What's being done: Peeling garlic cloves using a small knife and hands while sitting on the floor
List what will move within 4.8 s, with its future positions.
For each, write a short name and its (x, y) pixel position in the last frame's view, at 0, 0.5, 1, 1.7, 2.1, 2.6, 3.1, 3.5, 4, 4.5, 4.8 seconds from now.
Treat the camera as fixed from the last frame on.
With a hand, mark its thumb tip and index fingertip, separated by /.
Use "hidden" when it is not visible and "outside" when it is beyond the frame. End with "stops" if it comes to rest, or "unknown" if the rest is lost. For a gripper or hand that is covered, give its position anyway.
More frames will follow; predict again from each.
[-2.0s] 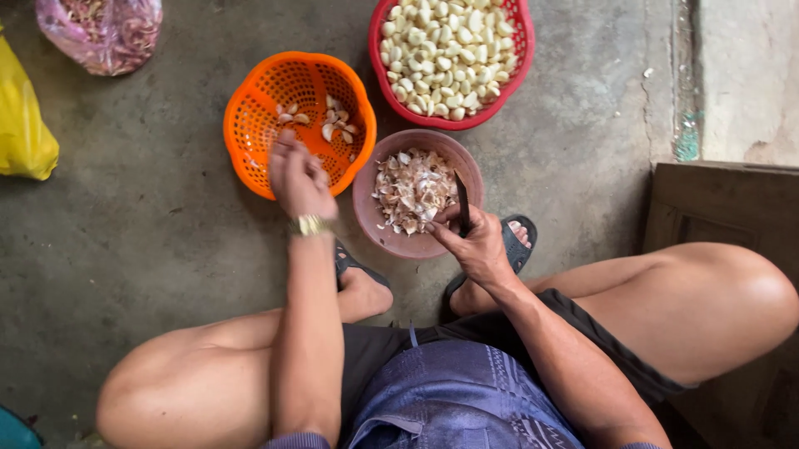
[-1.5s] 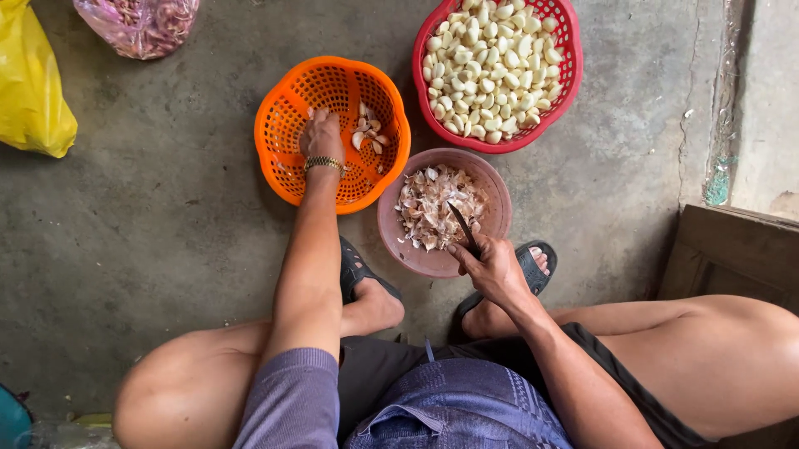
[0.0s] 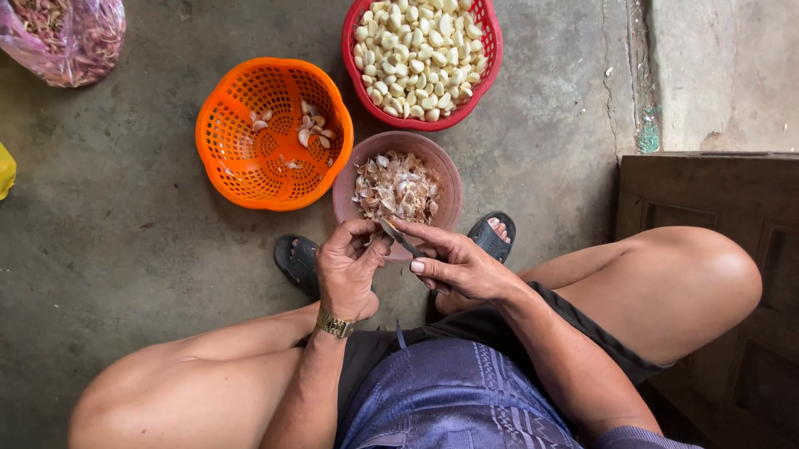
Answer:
small knife with green handle: (417, 253) (433, 252) (440, 248) (428, 248) (435, 237) (419, 253) (423, 242) (427, 239) (430, 235) (433, 233) (432, 229)
garlic clove: (381, 229) (394, 228) (372, 220) (394, 227) (391, 227) (386, 225) (403, 234) (383, 229) (381, 222) (387, 220) (409, 137)
left hand: (389, 236)/(377, 229) (403, 238)/(391, 220) (357, 224)/(363, 207) (384, 233)/(386, 212) (384, 230)/(385, 212) (391, 233)/(375, 224) (408, 240)/(400, 230) (372, 233)/(375, 214) (378, 225)/(371, 214) (388, 214)/(379, 212) (406, 132)/(399, 125)
right hand: (414, 266)/(393, 223) (426, 246)/(408, 212) (438, 251)/(421, 202) (432, 253)/(411, 214) (433, 238)/(421, 199) (419, 272)/(399, 219) (424, 245)/(403, 214) (423, 232)/(404, 204) (432, 227)/(412, 200) (432, 223)/(414, 196) (425, 216)/(415, 196)

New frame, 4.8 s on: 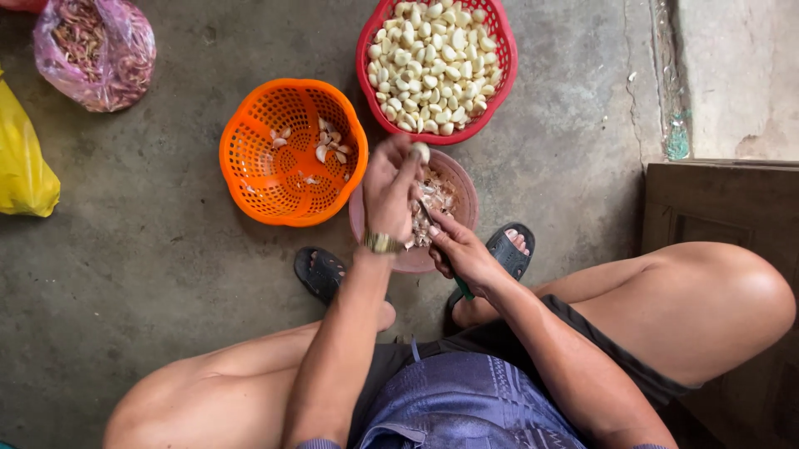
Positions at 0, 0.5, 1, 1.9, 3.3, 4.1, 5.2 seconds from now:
small knife with green handle: (442, 242) (453, 232) (429, 242) (428, 258) (433, 268) (432, 280) (439, 278)
left hand: (416, 148)/(410, 140) (330, 126)/(329, 120) (342, 149)/(335, 146) (394, 242)/(396, 229) (412, 264)/(396, 245) (394, 257)/(385, 242) (390, 257)/(381, 228)
right hand: (435, 230)/(426, 208) (422, 251)/(422, 246) (415, 252)/(408, 219) (431, 254)/(408, 224) (431, 270)/(416, 238) (432, 287)/(407, 245) (434, 281)/(419, 224)

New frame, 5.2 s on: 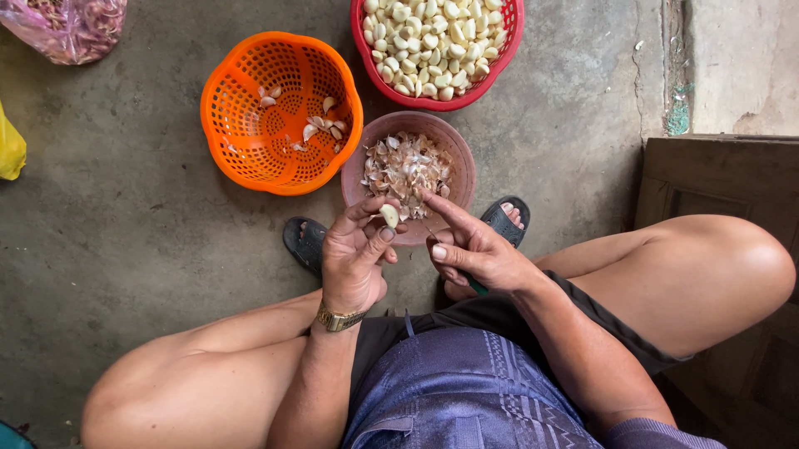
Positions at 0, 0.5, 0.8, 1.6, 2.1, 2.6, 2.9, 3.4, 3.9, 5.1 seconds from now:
small knife with green handle: (442, 249) (431, 249) (431, 251) (435, 246) (430, 250) (449, 238) (443, 241) (444, 219) (450, 195) (428, 206)
garlic clove: (267, 101) (267, 101) (267, 101) (267, 101) (267, 101) (267, 101) (267, 101) (267, 101) (267, 101) (334, 118)
left hand: (389, 228)/(379, 198) (396, 232)/(388, 206) (396, 234)/(388, 208) (394, 234)/(387, 207) (399, 237)/(390, 215) (381, 232)/(385, 203) (387, 234)/(381, 211) (385, 198)/(400, 205) (344, 67)/(335, 59) (344, 116)/(342, 118)
right hand: (436, 253)/(420, 192) (431, 269)/(406, 216) (433, 270)/(407, 218) (439, 264)/(412, 219) (433, 272)/(406, 227) (446, 246)/(425, 200) (442, 252)/(421, 207) (439, 209)/(431, 178) (425, 199)/(428, 209) (420, 206)/(411, 169)

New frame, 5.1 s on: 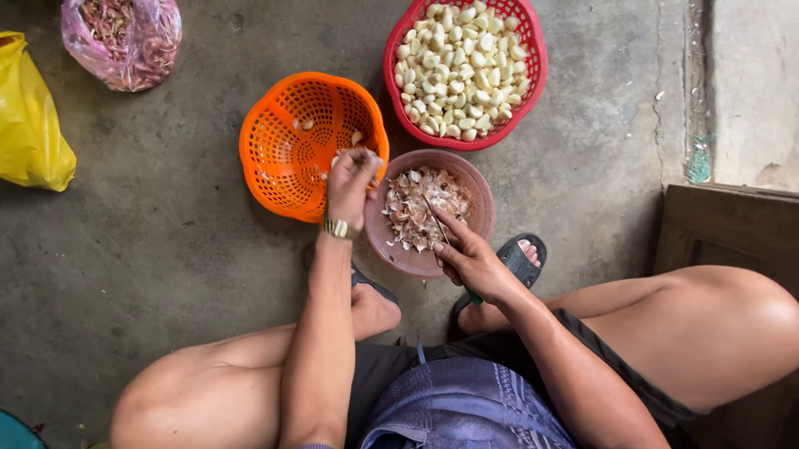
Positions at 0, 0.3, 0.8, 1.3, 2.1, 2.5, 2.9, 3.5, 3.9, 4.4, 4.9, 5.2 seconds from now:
small knife with green handle: (448, 246) (457, 260) (436, 288) (448, 284) (447, 299) (452, 285) (468, 283) (451, 288) (451, 279) (458, 275) (461, 280) (447, 287)
garlic clove: (366, 158) (392, 233) (400, 270) (409, 288) (413, 277) (418, 268) (417, 267) (415, 265) (418, 264) (413, 261) (410, 261) (417, 262)
left hand: (375, 155)/(373, 156) (402, 232)/(405, 220) (414, 270)/(401, 261) (426, 277)/(418, 266) (418, 272)/(410, 257) (410, 267)/(410, 252) (405, 265)/(396, 245) (409, 262)/(400, 252) (406, 259)/(402, 248) (404, 262)/(399, 244) (406, 265)/(396, 243) (418, 267)/(403, 251)
right hand: (441, 245)/(435, 209) (459, 255)/(436, 225) (436, 302)/(415, 255) (446, 285)/(430, 250) (448, 309)/(425, 257) (452, 292)/(431, 254) (458, 271)/(443, 232) (453, 294)/(431, 257) (451, 281)/(433, 249) (457, 280)/(443, 243) (453, 275)/(441, 231) (447, 305)/(430, 247)

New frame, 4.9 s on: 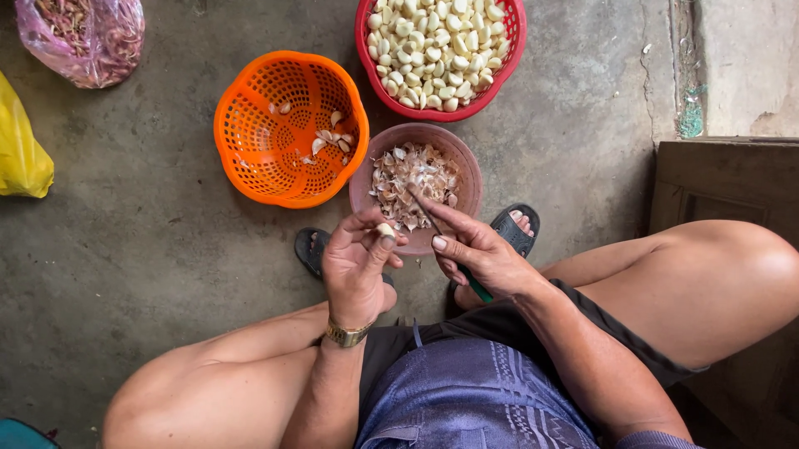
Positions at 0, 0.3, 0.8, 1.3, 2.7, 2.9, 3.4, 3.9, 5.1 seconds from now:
small knife with green handle: (447, 247) (432, 256) (430, 252) (443, 223) (446, 203) (435, 200) (431, 200) (441, 259) (435, 264)
garlic clove: (386, 229) (393, 232) (394, 224) (397, 214) hidden hidden hidden hidden hidden
garlic clove: (285, 107) (285, 107) (285, 107) (285, 107) hidden hidden (337, 108) (384, 233) (402, 248)
left hand: (389, 237)/(377, 216) (402, 239)/(385, 223) (405, 237)/(389, 231) (382, 215)/(395, 195) (295, 115)/(290, 110) (292, 107)/(287, 107) (344, 117)/(338, 105) (393, 236)/(384, 223) (402, 244)/(400, 246)
right hand: (438, 243)/(421, 199) (434, 274)/(412, 216) (434, 266)/(409, 227) (436, 215)/(424, 186) (423, 225)/(423, 217) (419, 222)/(418, 220) (428, 213)/(425, 172) (436, 253)/(413, 216) (429, 265)/(410, 232)

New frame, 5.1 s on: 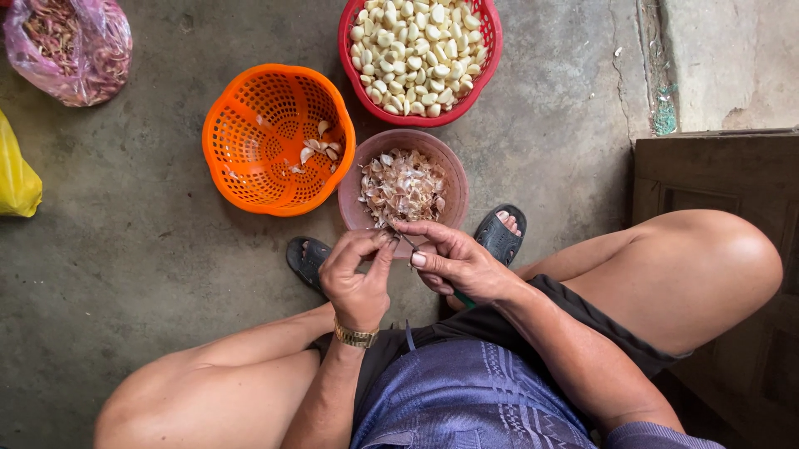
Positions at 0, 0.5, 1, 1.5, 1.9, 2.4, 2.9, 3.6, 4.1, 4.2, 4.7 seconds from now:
small knife with green handle: (424, 257) (430, 258) (430, 263) (437, 238) (426, 259) (428, 265) (429, 258) (429, 256) (437, 225) (438, 226) (447, 203)
garlic clove: (388, 237) (379, 229) (393, 238) (387, 230) (392, 235) (390, 230) (391, 231) (384, 232) (395, 208) (407, 178) hidden
left hand: (391, 238)/(389, 240) (377, 230)/(378, 221) (396, 239)/(383, 230) (379, 237)/(375, 226) (397, 239)/(382, 230) (390, 241)/(376, 231) (384, 241)/(376, 227) (379, 238)/(371, 233) (384, 211)/(387, 198) (395, 182)/(399, 174) (292, 77)/(284, 72)
right hand: (418, 258)/(398, 226) (433, 269)/(412, 233) (429, 269)/(399, 225) (438, 244)/(416, 205) (430, 268)/(401, 232) (427, 271)/(400, 220) (424, 257)/(398, 221) (423, 258)/(397, 221) (432, 216)/(421, 188) (431, 211)/(421, 188) (417, 220)/(422, 210)

